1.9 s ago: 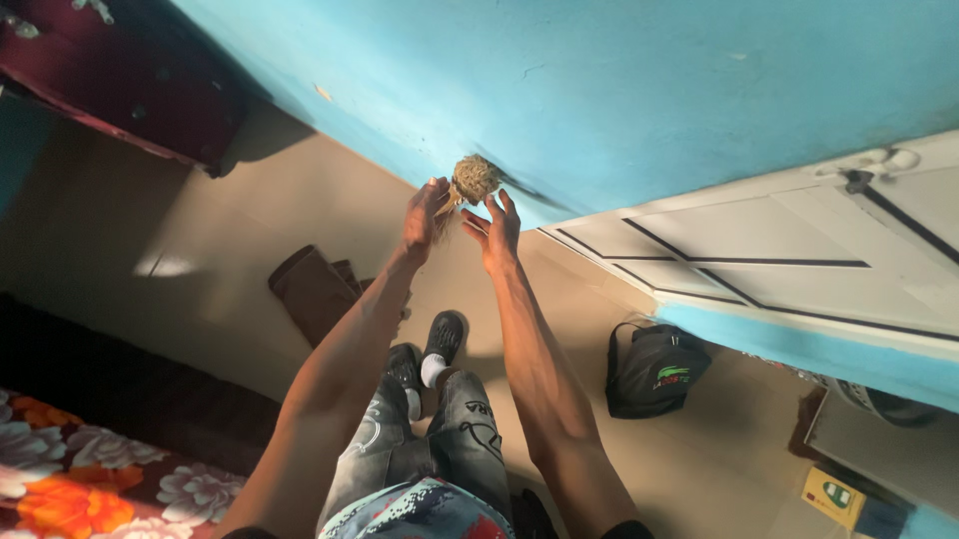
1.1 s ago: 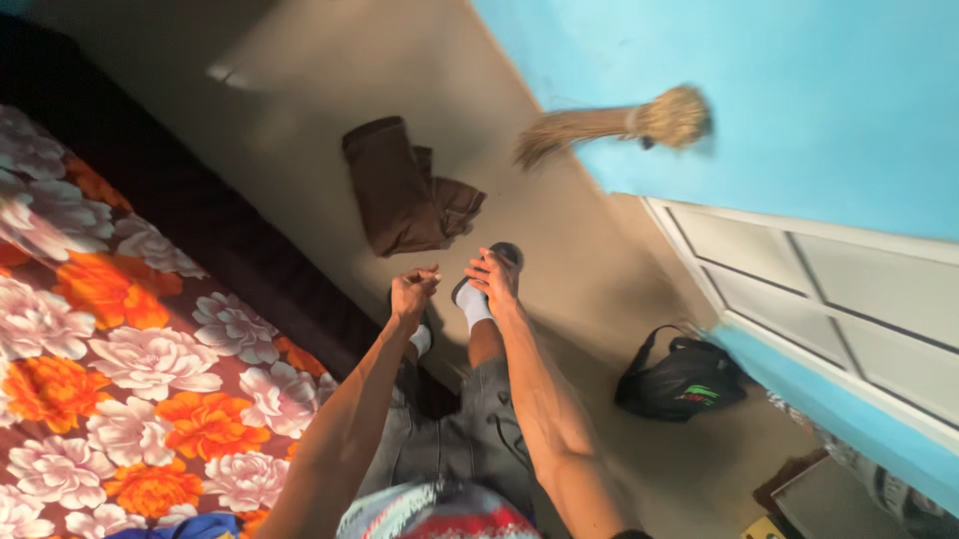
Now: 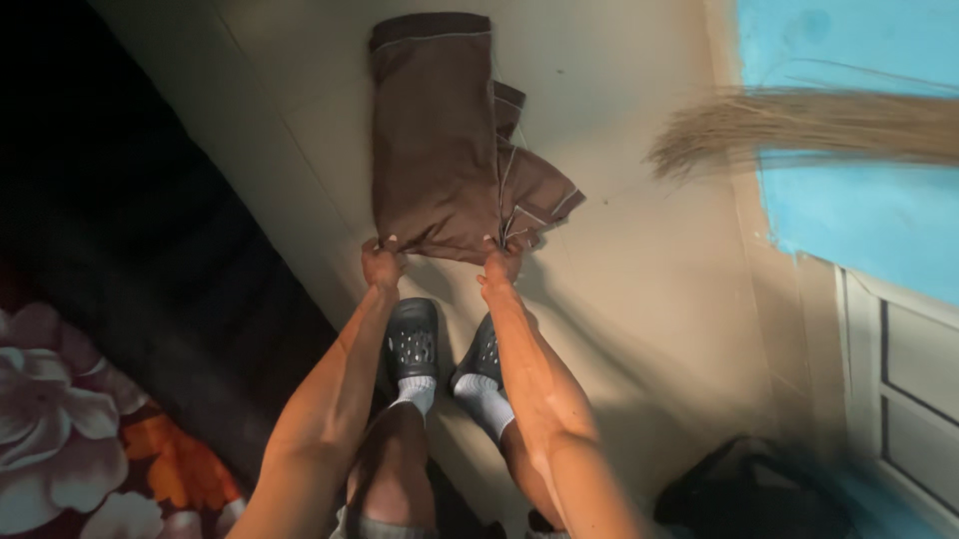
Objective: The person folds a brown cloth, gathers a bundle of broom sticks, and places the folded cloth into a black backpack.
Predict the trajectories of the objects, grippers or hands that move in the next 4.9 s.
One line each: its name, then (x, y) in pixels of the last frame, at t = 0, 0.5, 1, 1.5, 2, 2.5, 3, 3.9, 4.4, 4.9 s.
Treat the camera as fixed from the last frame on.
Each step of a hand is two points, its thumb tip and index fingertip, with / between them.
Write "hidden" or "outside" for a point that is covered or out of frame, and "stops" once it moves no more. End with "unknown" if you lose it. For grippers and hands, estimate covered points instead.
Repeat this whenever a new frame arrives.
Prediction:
brown cloth: (450, 147) (450, 147) (577, 423) outside outside outside outside outside outside (913, 503)
left hand: (393, 238)/(383, 238) (396, 225)/(383, 227) (445, 386)/(413, 391) outside unknown
right hand: (486, 240)/(507, 240) (514, 224)/(523, 208) (641, 389)/(655, 327) outside outside outside outside outside outside (924, 450)/(890, 420)

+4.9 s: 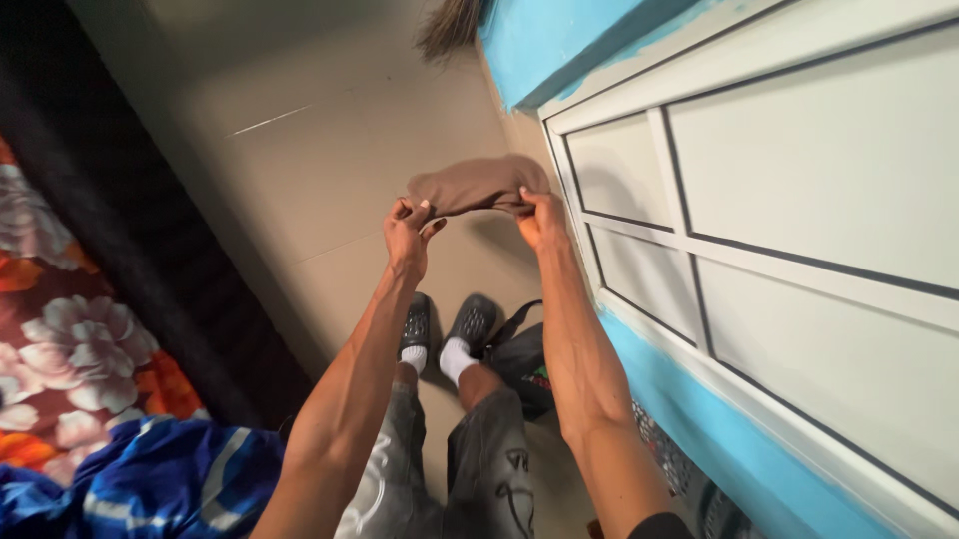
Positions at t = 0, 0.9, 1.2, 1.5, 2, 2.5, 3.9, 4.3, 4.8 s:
brown cloth: (477, 186) (499, 209) stops
black backpack: (523, 371) (523, 371) (523, 371) (523, 371) (523, 371) (529, 357) (543, 409) (464, 364) (263, 274)
left hand: (424, 204)/(420, 212) (480, 269)/(476, 267) (486, 257)/(483, 249) (491, 273)/(495, 269) (531, 343)/(534, 347) (526, 347)/(518, 328) (474, 495)/(484, 465) (360, 458)/(361, 426) (57, 410)/(50, 371)
right hand: (523, 188)/(520, 184) (541, 258)/(550, 262) (519, 255)/(526, 250) (517, 263)/(526, 254) (558, 350)/(550, 349) (562, 363)/(584, 354) (578, 486)/(587, 491) (496, 446)/(499, 441) (281, 325)/(284, 318)

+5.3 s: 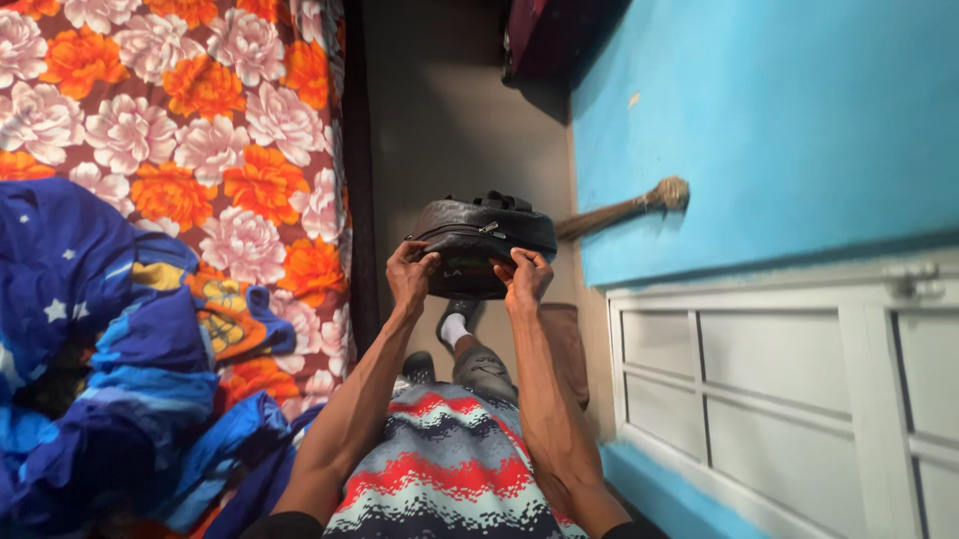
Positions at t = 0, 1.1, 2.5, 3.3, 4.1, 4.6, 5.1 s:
black backpack: (481, 246) (462, 56) outside outside stops
left hand: (435, 254)/(429, 245) (427, 36)/(418, 22) outside outside outside outside outside
right hand: (515, 249)/(515, 251) (485, 39)/(486, 40) outside outside outside outside outside

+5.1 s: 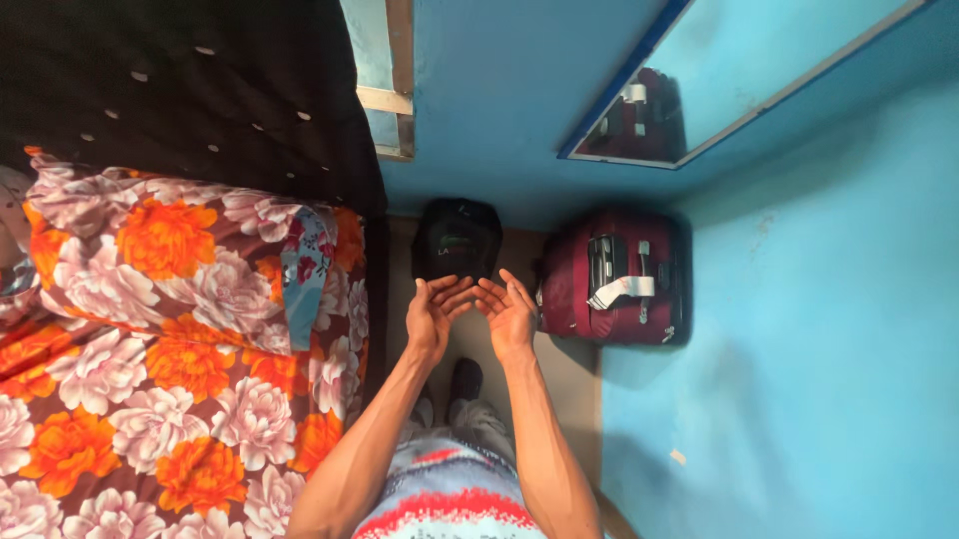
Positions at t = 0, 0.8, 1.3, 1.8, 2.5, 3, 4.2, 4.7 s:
left hand: (417, 279)/(454, 278) (385, 291)/(429, 283) (325, 387)/(361, 348) outside/(322, 498) outside outside outside outside
right hand: (514, 284)/(503, 270) (502, 280)/(486, 265) (435, 301)/(413, 296) (356, 413)/(337, 416) outside outside outside outside

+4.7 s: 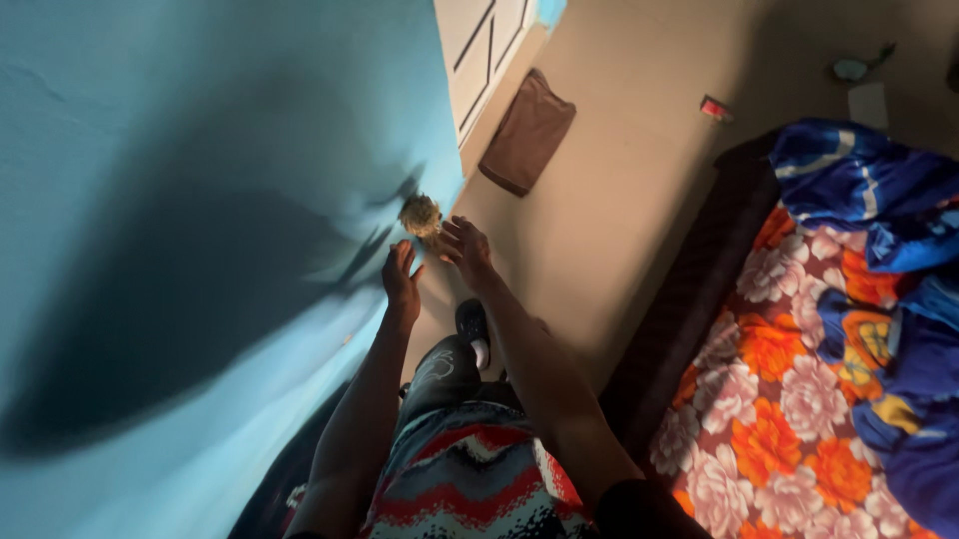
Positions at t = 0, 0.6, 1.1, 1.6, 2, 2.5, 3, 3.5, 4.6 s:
straw hand broom: (429, 225) (446, 232) (532, 278) (596, 212) (635, 175) (630, 155) (627, 114) (594, 97) (601, 54)
left hand: (390, 249)/(406, 241) (408, 246)/(419, 239) (505, 254)/(530, 263) (579, 238)/(580, 235) (624, 229)/(613, 210) (627, 166)/(621, 177) (603, 98)/(601, 121) (602, 58)/(606, 78) (591, 31)/(596, 51)
right hand: (464, 221)/(450, 219) (466, 217)/(460, 218) (553, 267)/(559, 272) (636, 273)/(617, 258) (626, 234)/(626, 230) (609, 199)/(617, 198) (614, 138)/(609, 140) (600, 128)/(610, 128) (597, 85)/(602, 86)

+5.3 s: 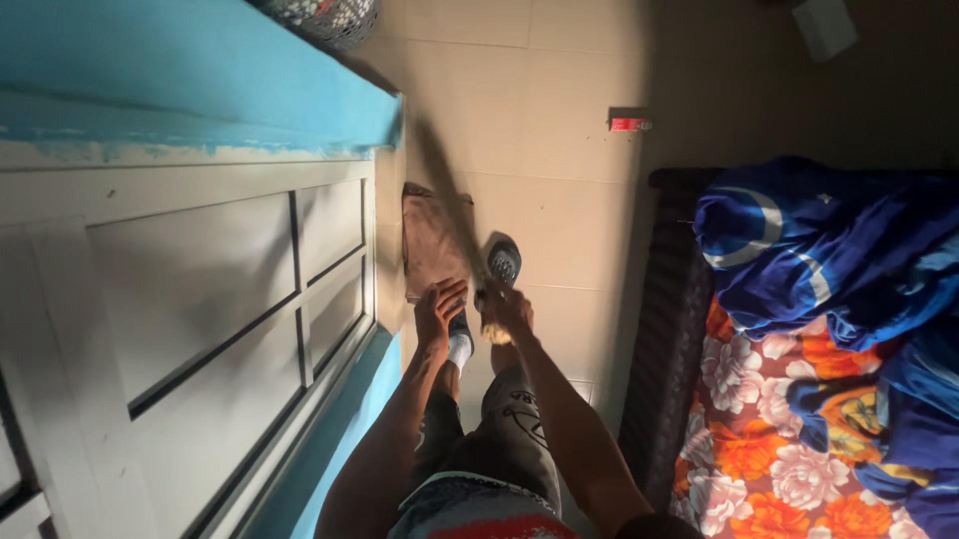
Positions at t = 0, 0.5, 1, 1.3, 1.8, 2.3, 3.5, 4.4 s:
straw hand broom: (458, 225) (514, 210) (541, 229) (550, 209) (573, 212) (499, 214) (508, 163) (524, 239)
left hand: (432, 285)/(452, 280) (450, 283)/(468, 280) (463, 275)/(481, 274) (475, 266)/(492, 266) (481, 257)/(496, 259) (465, 222)/(480, 232) (450, 189)/(466, 205) (459, 182)/(474, 201)
right hand: (486, 288)/(492, 281) (531, 267)/(533, 264) (555, 286)/(560, 284) (564, 273)/(565, 270) (570, 270)/(577, 267) (498, 288)/(509, 282) (500, 237)/(505, 238) (455, 287)/(470, 280)

